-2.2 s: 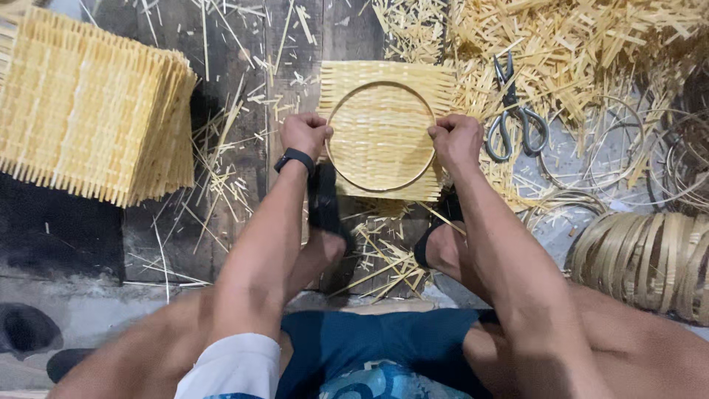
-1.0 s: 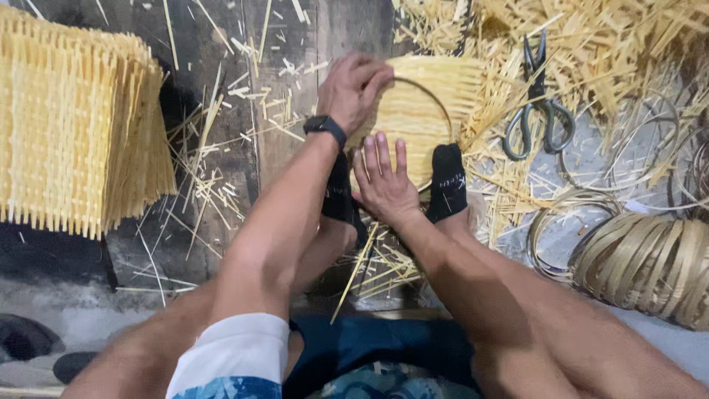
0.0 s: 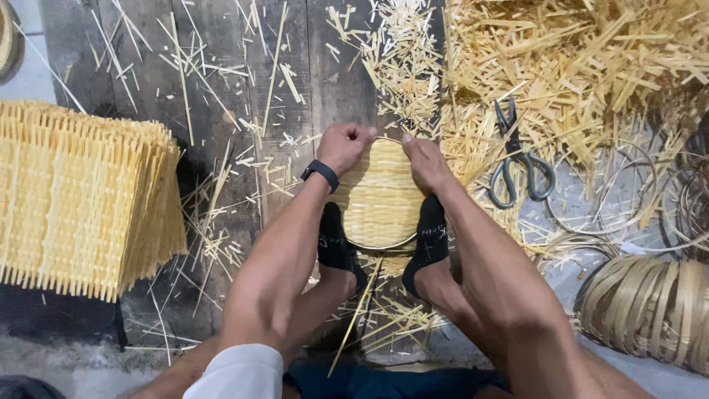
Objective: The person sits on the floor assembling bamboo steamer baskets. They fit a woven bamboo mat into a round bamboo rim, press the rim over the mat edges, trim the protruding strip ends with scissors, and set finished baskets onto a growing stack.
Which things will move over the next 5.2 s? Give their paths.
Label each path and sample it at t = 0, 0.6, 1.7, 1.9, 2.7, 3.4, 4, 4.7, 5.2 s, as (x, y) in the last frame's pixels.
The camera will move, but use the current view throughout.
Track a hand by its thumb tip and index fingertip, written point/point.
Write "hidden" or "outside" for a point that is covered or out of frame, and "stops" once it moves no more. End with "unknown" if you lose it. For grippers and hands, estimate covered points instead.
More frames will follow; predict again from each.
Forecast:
thin bamboo rim ring: (381, 193) (374, 203) (392, 180) (373, 177) (388, 177) (399, 190) (388, 194) stops
woven bamboo mat: (381, 194) (376, 206) (392, 178) (377, 177) (388, 180) (402, 192) (388, 196) stops
round wooden mold with block base: hidden hidden (391, 167) (372, 176) (390, 179) (402, 191) (391, 196) stops
large metal scissors: (514, 151) (514, 151) (514, 151) (508, 145) (538, 205) (465, 185) (448, 169) (452, 169) (438, 166)
left hand: (377, 128)/(368, 141) (329, 168)/(324, 162) (368, 200)/(383, 187) (374, 233)/(357, 194) (411, 213)/(391, 151) (407, 227)/(417, 171) (375, 217)/(407, 180) (402, 219)/(404, 174) (389, 230)/(410, 193)
right hand: (400, 131)/(406, 153) (334, 160)/(350, 154) (502, 199)/(523, 178) (489, 181)/(529, 159) (486, 220)/(485, 222) (470, 202)/(492, 191) (456, 181)/(477, 166) (457, 179)/(477, 170) (460, 172)/(472, 169)

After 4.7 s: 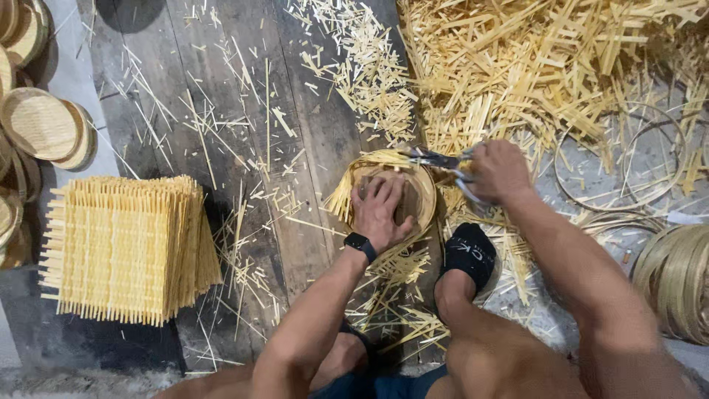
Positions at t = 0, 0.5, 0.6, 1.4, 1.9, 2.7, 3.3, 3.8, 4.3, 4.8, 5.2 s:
thin bamboo rim ring: (390, 201) (387, 203) (386, 204) (386, 199) (383, 204) (385, 204) (386, 209) (391, 213) (393, 221) (388, 214) (398, 195)
woven bamboo mat: (387, 201) (385, 203) (384, 204) (384, 199) (382, 203) (385, 204) (386, 209) (391, 213) (393, 221) (388, 214) (398, 195)
round wooden mold with block base: (391, 201) (389, 204) (388, 205) (387, 202) (385, 204) (387, 205) (389, 212) (388, 216) (388, 225) (386, 217) (398, 194)
large metal scissors: (452, 164) (436, 164) (450, 167) (447, 166) (439, 162) (435, 162) (434, 166) (493, 144) (486, 136) stops
left hand: (409, 222)/(400, 177) (397, 234)/(409, 194) (398, 234)/(413, 200) (402, 224)/(374, 171) (382, 235)/(390, 178) (403, 233)/(408, 187) (396, 242)/(414, 222) (388, 170)/(382, 158) (410, 178)/(402, 169) (349, 194)/(342, 192) (360, 207)/(361, 206)
right hand: (461, 173)/(481, 161) (462, 166)/(475, 161) (461, 173)/(476, 162) (459, 175)/(474, 165) (454, 169)/(470, 155) (451, 171)/(466, 157) (452, 170)/(466, 158) (478, 185)/(501, 160) (426, 207)/(435, 212) (426, 220)/(433, 216) (430, 218)/(428, 212)

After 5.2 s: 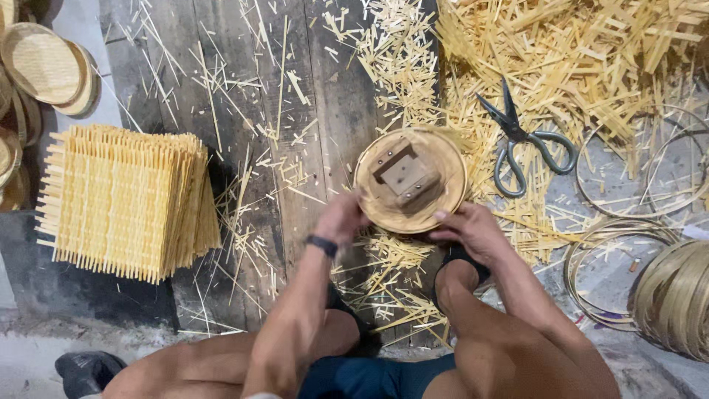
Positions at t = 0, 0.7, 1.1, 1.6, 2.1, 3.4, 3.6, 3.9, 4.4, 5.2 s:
thin bamboo rim ring: (411, 181) (378, 182) (397, 159) (355, 192) outside stops
woven bamboo mat: (411, 181) (375, 181) (396, 155) (355, 192) outside stops
round wooden mold with block base: (409, 180) (390, 179) (421, 164) (443, 187) (428, 178) (387, 163) (387, 163) (387, 163) (387, 163) hidden
woven bamboo mat with long strip ends: hidden hidden hidden hidden hidden (165, 175) (165, 169) (167, 174) (175, 174) (353, 134)
left hand: (369, 189)/(370, 188) (359, 184)/(355, 172) (388, 168)/(384, 147) (331, 181)/(326, 183) (375, 143)/(383, 155) (186, 176)/(162, 162) (231, 205)/(180, 179) (223, 211)/(170, 189) (149, 230)/(151, 233) (245, 148)/(237, 140)
right hand: (441, 208)/(438, 201) (419, 211)/(461, 153) (403, 197)/(438, 147) (464, 208)/(469, 158) (477, 181)/(455, 163) (447, 180)/(440, 186) (446, 180)/(440, 185) (446, 182)/(440, 187) (443, 184)/(439, 188) (502, 146)/(457, 142)

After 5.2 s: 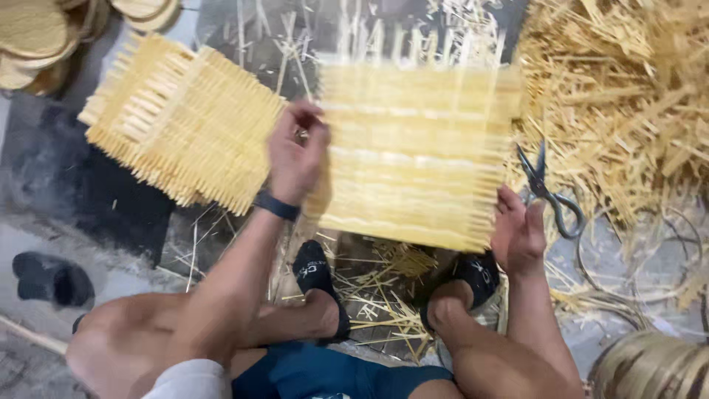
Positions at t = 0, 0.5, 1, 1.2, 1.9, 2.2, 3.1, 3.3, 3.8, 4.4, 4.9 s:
woven bamboo mat with long strip ends: (412, 150) (414, 197) (407, 200) (395, 202) (419, 196) stops
thin bamboo rim ring: hidden hidden hidden hidden (587, 282) (528, 347) (451, 205) (445, 219) (440, 186) (420, 193) (421, 194)
left hand: (318, 127)/(315, 117) (369, 189)/(357, 177) (364, 191)/(353, 178) (354, 194)/(334, 174) (531, 206)/(539, 201) (474, 212)/(478, 246) (384, 124)/(380, 150) (391, 131)/(369, 158) (360, 135)/(356, 166) (371, 180)/(365, 169) (376, 183)/(370, 175)
right hand: (534, 204)/(493, 189) (455, 223)/(461, 214) (454, 221)/(461, 216) (521, 229)/(534, 225) outside (493, 263)/(514, 250) (566, 166)/(545, 203) (543, 171)/(546, 212) (545, 172)/(524, 198) (473, 197)/(480, 191) (475, 194)/(480, 191)

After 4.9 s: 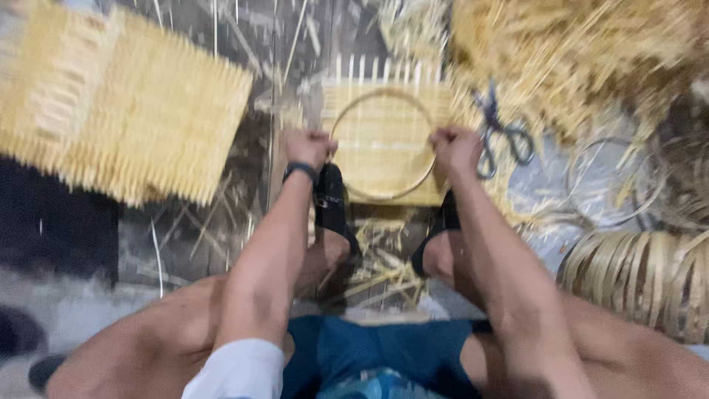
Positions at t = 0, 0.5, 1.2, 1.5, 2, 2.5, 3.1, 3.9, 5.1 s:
woven bamboo mat with long strip ends: (385, 139) (385, 139) (400, 141) (397, 135) (389, 148) (382, 153) (383, 153) (381, 157) (390, 125)
thin bamboo rim ring: (383, 145) (382, 156) (389, 157) (388, 156) (385, 154) (380, 160) (384, 159) (382, 160) (381, 129)
left hand: (338, 143)/(330, 136) (341, 145)/(336, 141) (383, 99)/(382, 94) (384, 98)/(383, 92) (380, 98)/(380, 100) (381, 97)/(368, 115) (340, 114)/(336, 111) (338, 107)/(336, 120) (406, 143)/(387, 109)
right hand: (434, 135)/(438, 132) (427, 140)/(432, 135) (365, 196)/(360, 158) (356, 205)/(362, 164) (399, 113)/(398, 108) (409, 100)/(404, 121) (343, 108)/(357, 113) (348, 101)/(356, 102) (483, 174)/(502, 154)

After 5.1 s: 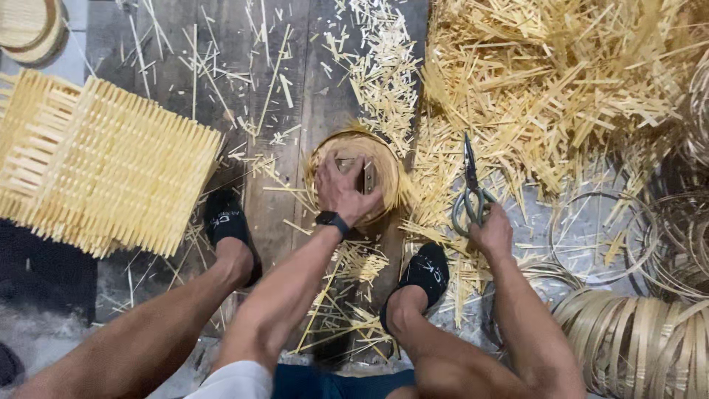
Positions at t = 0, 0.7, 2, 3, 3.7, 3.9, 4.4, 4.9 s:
large metal scissors: (472, 186) (416, 227) (433, 196) (437, 193) (426, 191) (424, 191) (435, 193) (431, 191)
woven bamboo mat with long strip ends: (359, 180) (359, 196) (371, 210) (370, 207) (363, 208) (369, 211) (366, 209) (359, 200)
thin bamboo rim ring: (357, 177) (361, 192) (372, 205) (371, 205) (365, 209) (370, 210) (366, 211) (359, 200)
left hand: (381, 193)/(363, 157) (383, 211)/(371, 177) (378, 237)/(376, 176) (371, 235)/(377, 180) (390, 226)/(354, 175) (387, 231)/(359, 177) (370, 241)/(375, 180) (384, 219)/(357, 173)
right hand: (466, 221)/(487, 201) (405, 227)/(411, 238) (446, 210)/(464, 200) (444, 209)/(462, 197) (442, 208)/(458, 193) (440, 208)/(455, 192) (442, 209)/(457, 198) (435, 206)/(454, 190)

